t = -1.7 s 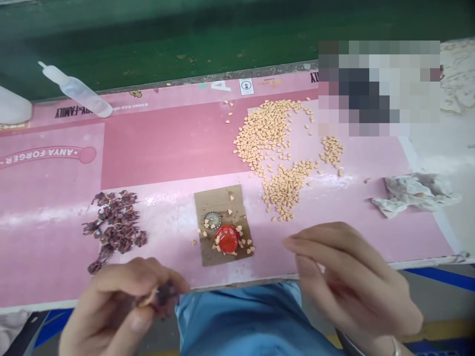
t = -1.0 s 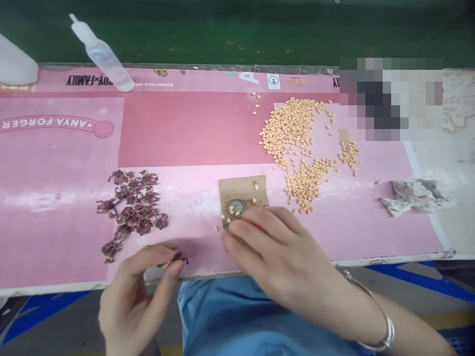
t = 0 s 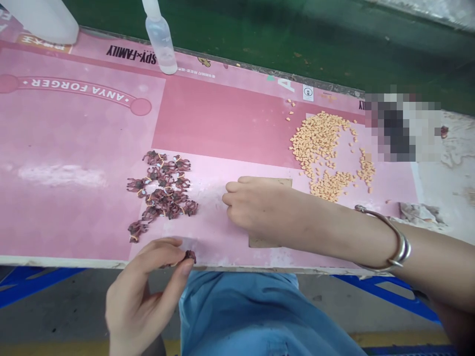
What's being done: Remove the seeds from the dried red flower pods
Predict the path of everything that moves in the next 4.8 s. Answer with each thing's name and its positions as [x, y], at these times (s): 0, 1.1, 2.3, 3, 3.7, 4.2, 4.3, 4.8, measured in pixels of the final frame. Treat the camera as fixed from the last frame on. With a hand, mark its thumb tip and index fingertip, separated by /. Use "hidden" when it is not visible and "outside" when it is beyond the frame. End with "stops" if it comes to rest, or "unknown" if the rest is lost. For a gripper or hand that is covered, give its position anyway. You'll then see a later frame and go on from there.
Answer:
dark red pod-like piece: [189, 257] [190, 252] [187, 247] stops
tiny beige seed-like piece: hidden hidden [214, 159] [214, 159] [214, 159] [214, 159] [203, 201] [187, 105]
left hand: [183, 256]/[186, 258] [182, 252]/[185, 251] [178, 247]/[181, 249] stops
right hand: [244, 223]/[248, 224] [234, 171]/[231, 180] [233, 159]/[216, 155] [222, 154]/[207, 152] [223, 156]/[207, 153] [207, 201]/[215, 199] [204, 195]/[211, 193] [213, 153]/[212, 158]

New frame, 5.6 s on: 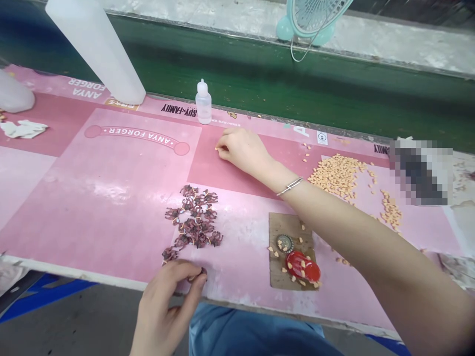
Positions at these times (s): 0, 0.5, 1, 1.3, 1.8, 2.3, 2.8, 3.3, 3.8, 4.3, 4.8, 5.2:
dark red pod-like piece: [200, 273] [199, 276] [247, 268] [270, 278] [281, 283] [300, 298] [318, 320] [324, 304] [332, 140] [368, 126] stops
tiny beige seed-like piece: [216, 148] [214, 151] [330, 265] [333, 271] [335, 274] [346, 279] [339, 320] [317, 301] hidden hidden hidden hidden
left hand: [196, 270]/[198, 276] [193, 273]/[196, 276] [231, 272]/[241, 267] [247, 282]/[257, 272] [250, 283]/[271, 281] [282, 293]/[276, 282] [307, 310]/[296, 288] [309, 297]/[298, 283] [299, 136]/[278, 140] [262, 99]/[249, 100] [199, 218]/[204, 206] [217, 217]/[217, 211]
right hand: [225, 147]/[221, 154] [221, 150]/[219, 158] [328, 259]/[329, 273] [330, 266]/[330, 278] [334, 268]/[329, 282] [346, 275]/[337, 290] [323, 300]/[326, 324] [309, 315]/[298, 298] [423, 267]/[410, 253] [427, 277]/[412, 267] [381, 260]/[364, 256] [363, 249]/[351, 257]

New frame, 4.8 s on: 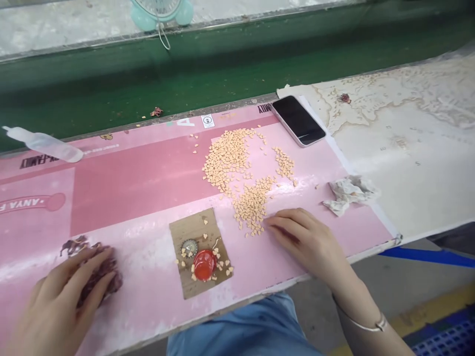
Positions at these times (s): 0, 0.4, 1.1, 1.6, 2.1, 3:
dark red pod-like piece: hidden hidden hidden hidden [213, 315] [197, 312]
tiny beige seed-like piece: hidden hidden hidden [194, 316] [212, 278] [211, 271]
left hand: [105, 269]/[110, 252] [113, 262]/[116, 254] [175, 315]/[191, 324] [183, 314]/[194, 323] [195, 352]/[191, 318] [178, 314]/[174, 317]
right hand: [274, 223]/[267, 223] [263, 218]/[262, 227] [197, 308]/[195, 335] [203, 302]/[192, 323] [220, 272]/[210, 287] [217, 266]/[213, 280]

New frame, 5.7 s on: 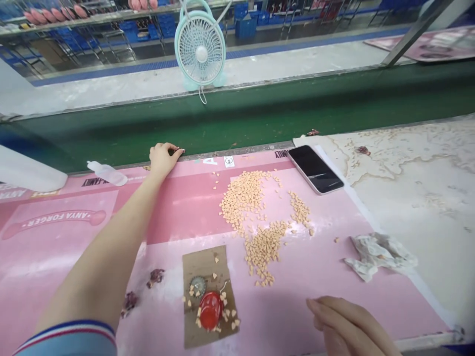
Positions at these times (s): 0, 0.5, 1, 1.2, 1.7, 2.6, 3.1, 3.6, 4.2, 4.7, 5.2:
dark red pod-like piece: [177, 151] [339, 132] stops
small clear squeeze bottle: [108, 174] [123, 227] [147, 316] [170, 339] [175, 335] [131, 294] [113, 169] stops
tiny beige seed-like piece: hidden hidden hidden hidden hidden hidden hidden [286, 279] [283, 275] [284, 275] [259, 302]

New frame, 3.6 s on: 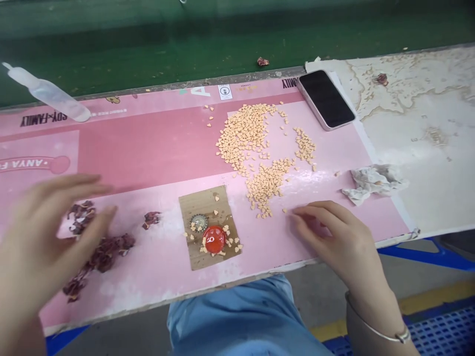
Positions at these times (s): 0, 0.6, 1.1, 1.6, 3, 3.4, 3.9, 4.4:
dark red pod-like piece: [151, 219] [153, 218] [143, 227] hidden [176, 296] [182, 285] [164, 148] [155, 81]
tiny beige seed-like piece: [284, 211] [282, 207] [282, 207] [262, 228] [196, 292] [192, 281] hidden hidden
left hand: [126, 215]/[121, 199] [156, 230]/[156, 206] [141, 232]/[136, 219] unknown
right hand: [293, 213]/[291, 213] [289, 210]/[283, 212] [290, 210]/[283, 212] [269, 224]/[260, 231] [205, 282]/[196, 294] [200, 289]/[186, 282] [295, 219]/[290, 200] [324, 226]/[312, 218]

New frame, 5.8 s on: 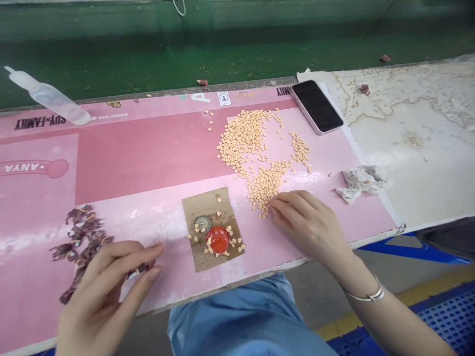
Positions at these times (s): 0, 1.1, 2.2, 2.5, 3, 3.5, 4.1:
dark red pod-like piece: [145, 266] [175, 274] [201, 286] [204, 285] [216, 269] [215, 184] [161, 77]
tiny beige seed-like piece: hidden [227, 240] [216, 281] [213, 280] hidden hidden hidden
left hand: [148, 266]/[161, 251] [175, 268]/[181, 263] [191, 278]/[193, 275] [193, 278]/[196, 278] [207, 269]/[206, 275] [209, 170]/[201, 175] [163, 69]/[156, 67]
right hand: [273, 206]/[266, 208] [236, 236]/[229, 244] [224, 264]/[212, 280] [219, 269]/[206, 281] [228, 269]/[210, 276] [294, 221]/[283, 191] [338, 207]/[324, 197]

